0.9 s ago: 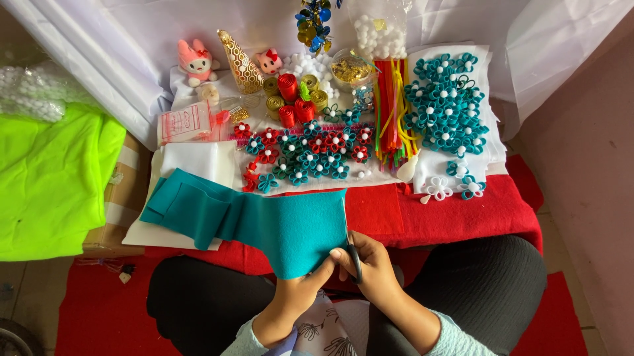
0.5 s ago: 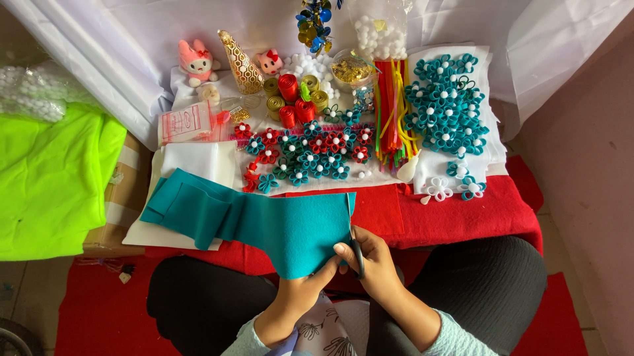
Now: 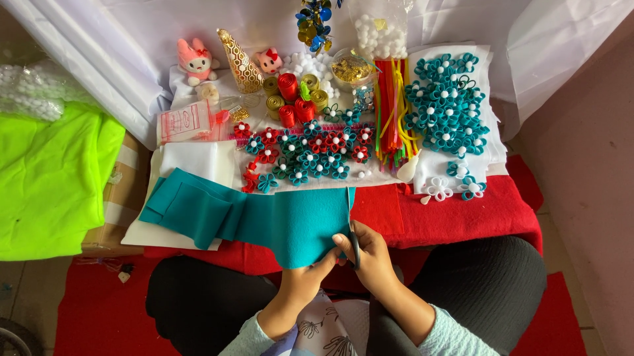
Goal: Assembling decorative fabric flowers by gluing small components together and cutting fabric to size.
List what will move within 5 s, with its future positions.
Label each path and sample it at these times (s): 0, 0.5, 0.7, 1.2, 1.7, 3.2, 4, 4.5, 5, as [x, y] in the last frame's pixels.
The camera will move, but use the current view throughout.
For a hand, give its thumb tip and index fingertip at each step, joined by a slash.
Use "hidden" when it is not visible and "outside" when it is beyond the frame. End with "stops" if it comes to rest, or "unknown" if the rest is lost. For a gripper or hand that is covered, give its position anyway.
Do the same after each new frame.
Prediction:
large teal fabric sheet: [260, 219] [247, 214] [212, 206] [188, 210] stops
black-handled scissors: [352, 231] [350, 219] [369, 213] [333, 216] [372, 213] [381, 253] stops
narrow teal fabric strip: hidden [348, 204] [348, 204] [348, 204] [345, 214] [335, 250] [342, 254] stops
left hand: [336, 250]/[333, 239] [317, 235]/[307, 222] [255, 225]/[237, 210] [236, 232]/[208, 216] [287, 243]/[282, 216] [330, 262]/[327, 243] [332, 264]/[330, 253] [330, 265]/[326, 244] [331, 264]/[326, 248]
right hand: [336, 239]/[341, 245] [335, 220]/[344, 233] [348, 217]/[362, 213] [337, 229]/[342, 206] [355, 217]/[368, 200] [354, 259]/[373, 235] stops

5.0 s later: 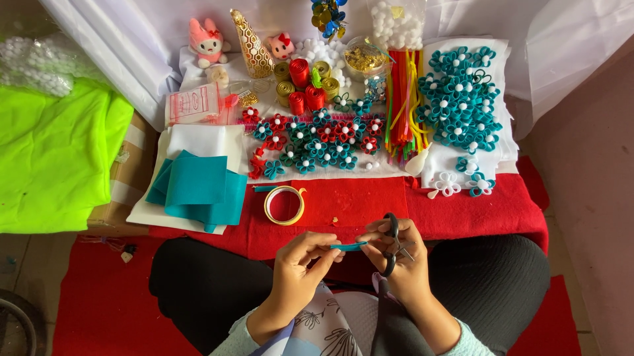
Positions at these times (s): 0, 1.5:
black-handled scissors: [394, 244] [360, 260]
narrow teal fabric strip: [347, 246] [337, 233]
left hand: [339, 255]/[335, 238] [321, 241]/[319, 226]
right hand: [366, 252]/[383, 229] [360, 272]/[347, 285]

